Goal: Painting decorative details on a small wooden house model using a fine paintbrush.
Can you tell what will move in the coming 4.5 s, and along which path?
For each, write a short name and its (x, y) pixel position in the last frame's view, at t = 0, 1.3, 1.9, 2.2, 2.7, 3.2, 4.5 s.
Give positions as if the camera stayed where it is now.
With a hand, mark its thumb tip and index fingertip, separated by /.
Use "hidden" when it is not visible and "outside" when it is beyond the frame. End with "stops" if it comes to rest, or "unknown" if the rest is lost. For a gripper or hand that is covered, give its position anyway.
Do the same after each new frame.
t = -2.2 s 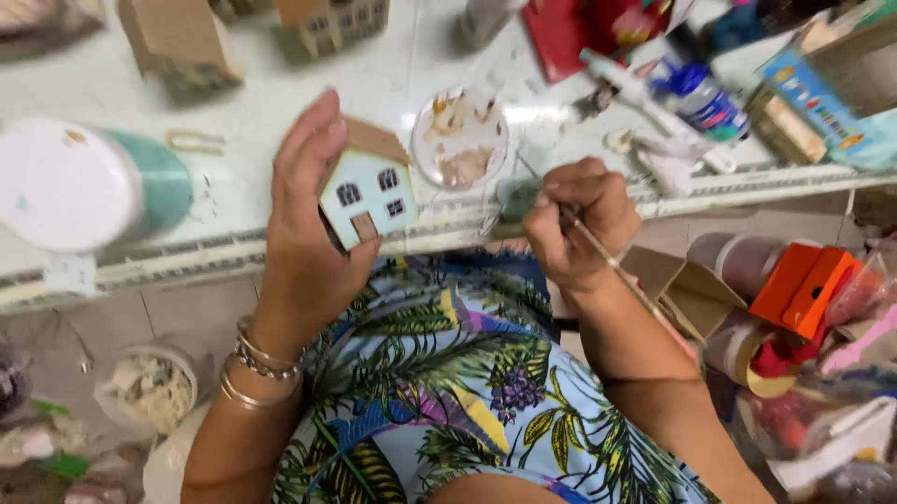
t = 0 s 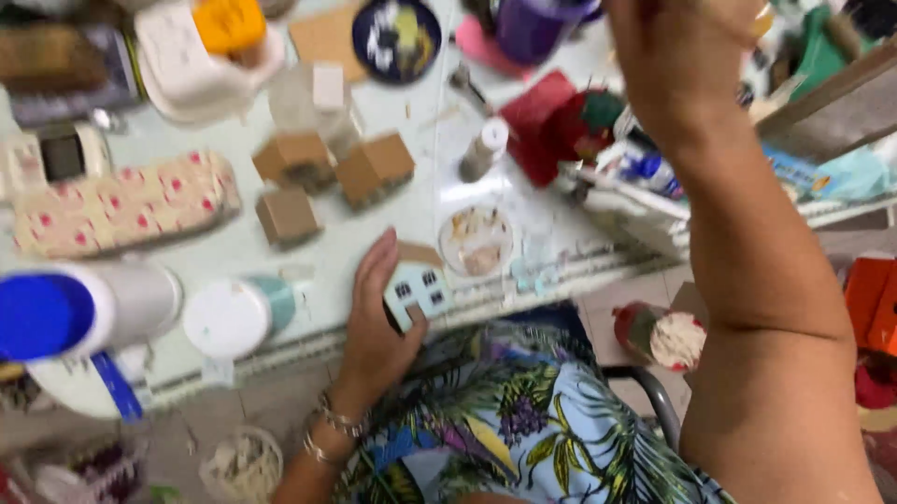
small mint-green wooden house model: (415, 287) (392, 307) (406, 296) (401, 294) (403, 294) (407, 295) (412, 293)
fine paintbrush with pink-tipped handle: hidden (619, 297) (603, 285) (582, 291) (592, 292) (563, 344) (563, 340)
left hand: (415, 301)/(397, 243) (404, 326)/(363, 273) (436, 307)/(376, 259) (418, 305)/(374, 263) (417, 307)/(378, 264) (418, 311)/(383, 265) (422, 306)/(390, 265)
right hand: outside/(654, 12) (547, 282)/(547, 278) (547, 261)/(554, 263) (530, 263)/(538, 266) (535, 264)/(540, 266) (502, 322)/(508, 333) (492, 321)/(499, 318)

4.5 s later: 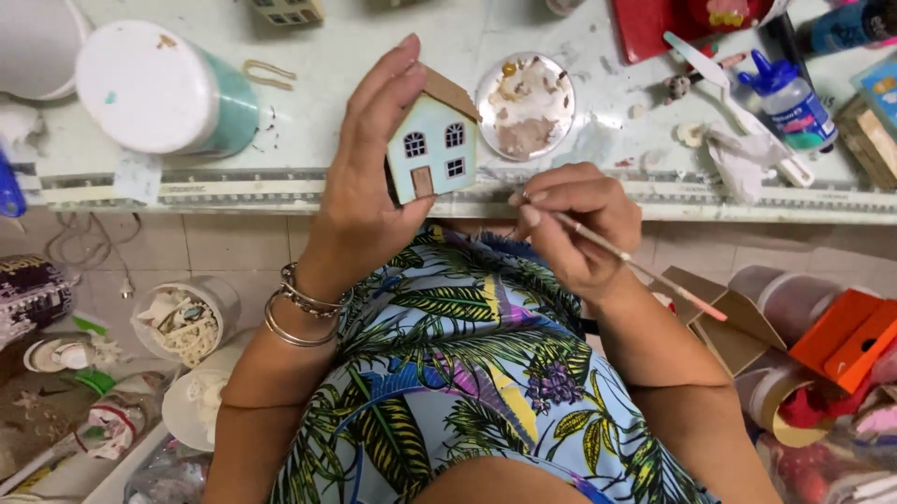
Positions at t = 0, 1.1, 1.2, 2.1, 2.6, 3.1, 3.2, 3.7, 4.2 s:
fine paintbrush with pink-tipped handle: (617, 253) (562, 265) (561, 266) (564, 265) (565, 265) (569, 263) (571, 263) (575, 263) (568, 264)
right hand: (528, 209)/(539, 206) (498, 213)/(516, 216) (498, 214)/(518, 216) (497, 211)/(522, 217) (499, 208)/(519, 218) (503, 210)/(525, 215) (505, 208)/(527, 215) (507, 211)/(525, 216) (496, 208)/(521, 217)

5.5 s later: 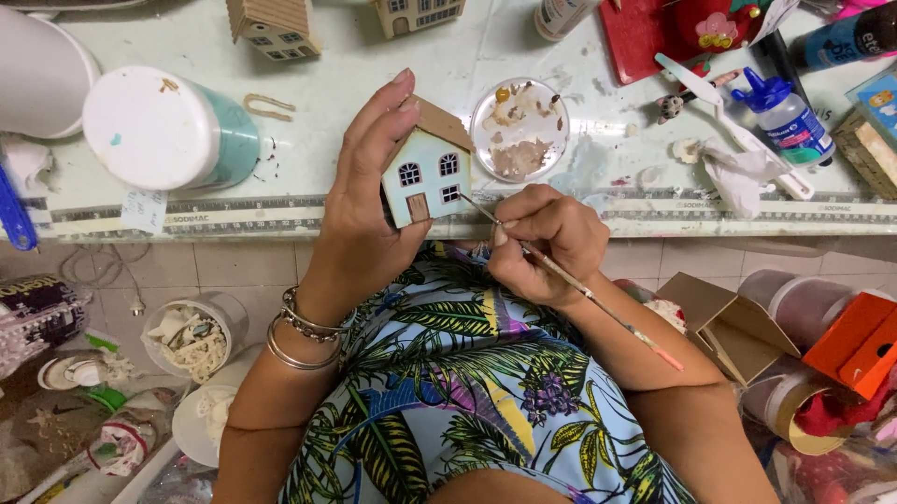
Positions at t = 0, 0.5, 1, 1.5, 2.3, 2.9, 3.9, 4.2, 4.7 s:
fine paintbrush with pink-tipped handle: (569, 280) (561, 284) (557, 274) (552, 300) (538, 306) (539, 306) (542, 308) stops
right hand: (500, 229)/(522, 233) (488, 228)/(511, 237) (513, 246)/(519, 237) (492, 251)/(502, 245) (483, 243)/(505, 247) (479, 246)/(504, 246) (481, 248)/(505, 250) (481, 249)/(502, 249) (490, 246)/(502, 246)

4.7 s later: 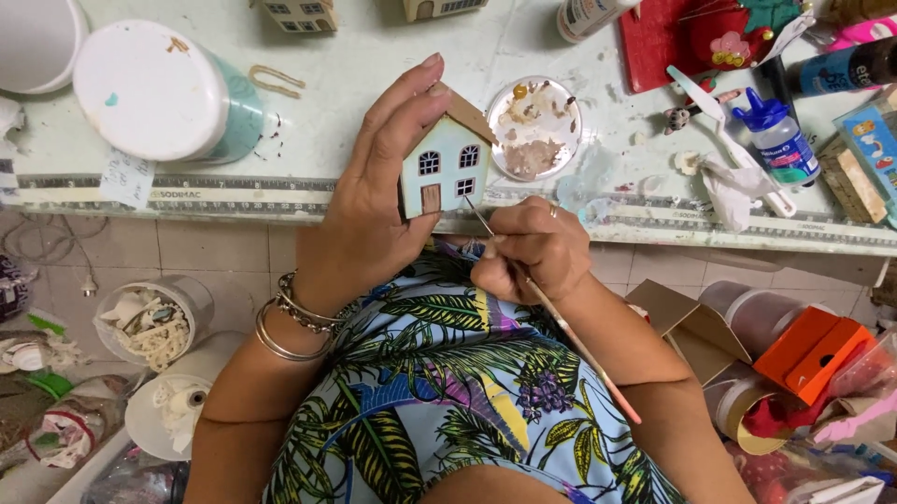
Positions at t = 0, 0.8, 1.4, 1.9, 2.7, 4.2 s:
fine paintbrush with pink-tipped handle: (552, 309) (587, 317) (649, 259) (653, 253) (552, 303) (554, 303)
right hand: (498, 242)/(510, 243) (528, 253)/(552, 252) (604, 184)/(614, 189) (602, 183)/(614, 188) (499, 243)/(521, 249) (494, 246)/(519, 246)

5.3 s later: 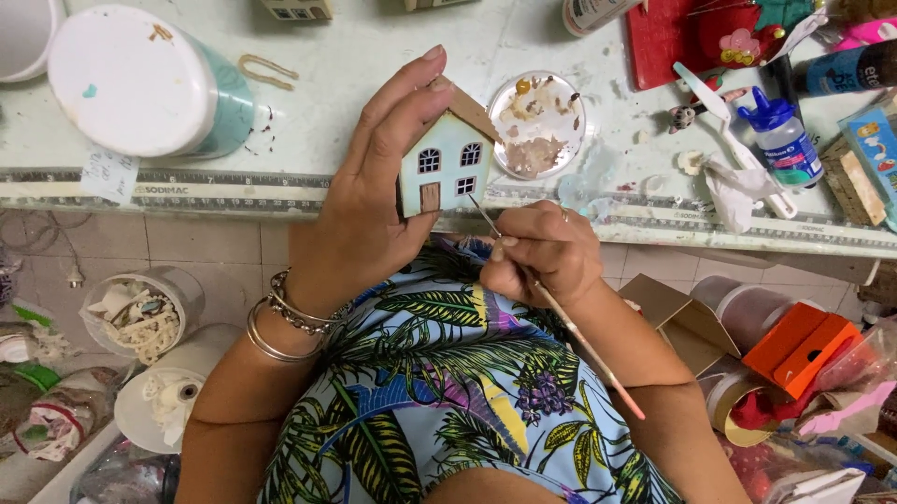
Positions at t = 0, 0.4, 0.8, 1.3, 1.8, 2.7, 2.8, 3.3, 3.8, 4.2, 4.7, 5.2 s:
right hand: (496, 249)/(524, 249) (492, 252)/(510, 243) (488, 253)/(508, 244) (493, 248)/(516, 241) (500, 246)/(524, 242) (484, 242)/(519, 249) (483, 242)/(518, 248) (483, 246)/(512, 245) (484, 249)/(514, 248) (489, 243)/(503, 245) (499, 247)/(525, 251) (490, 246)/(516, 238)

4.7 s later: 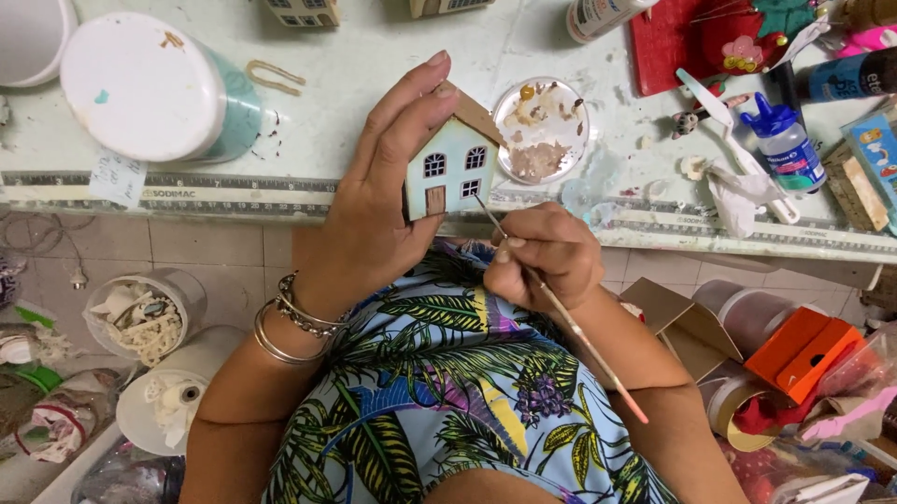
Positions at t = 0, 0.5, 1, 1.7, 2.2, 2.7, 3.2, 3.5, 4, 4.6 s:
fine paintbrush with pink-tipped handle: (561, 308) (557, 304) (582, 319) (658, 261) (676, 273) (582, 297) stops
right hand: (503, 251)/(528, 254) (493, 249)/(519, 241) (520, 268)/(544, 258) (610, 188)/(623, 196) (615, 198)/(630, 202) (510, 232)/(547, 239) (501, 230)/(530, 243) (502, 231)/(524, 244) (503, 229)/(521, 240) (505, 228)/(535, 235)

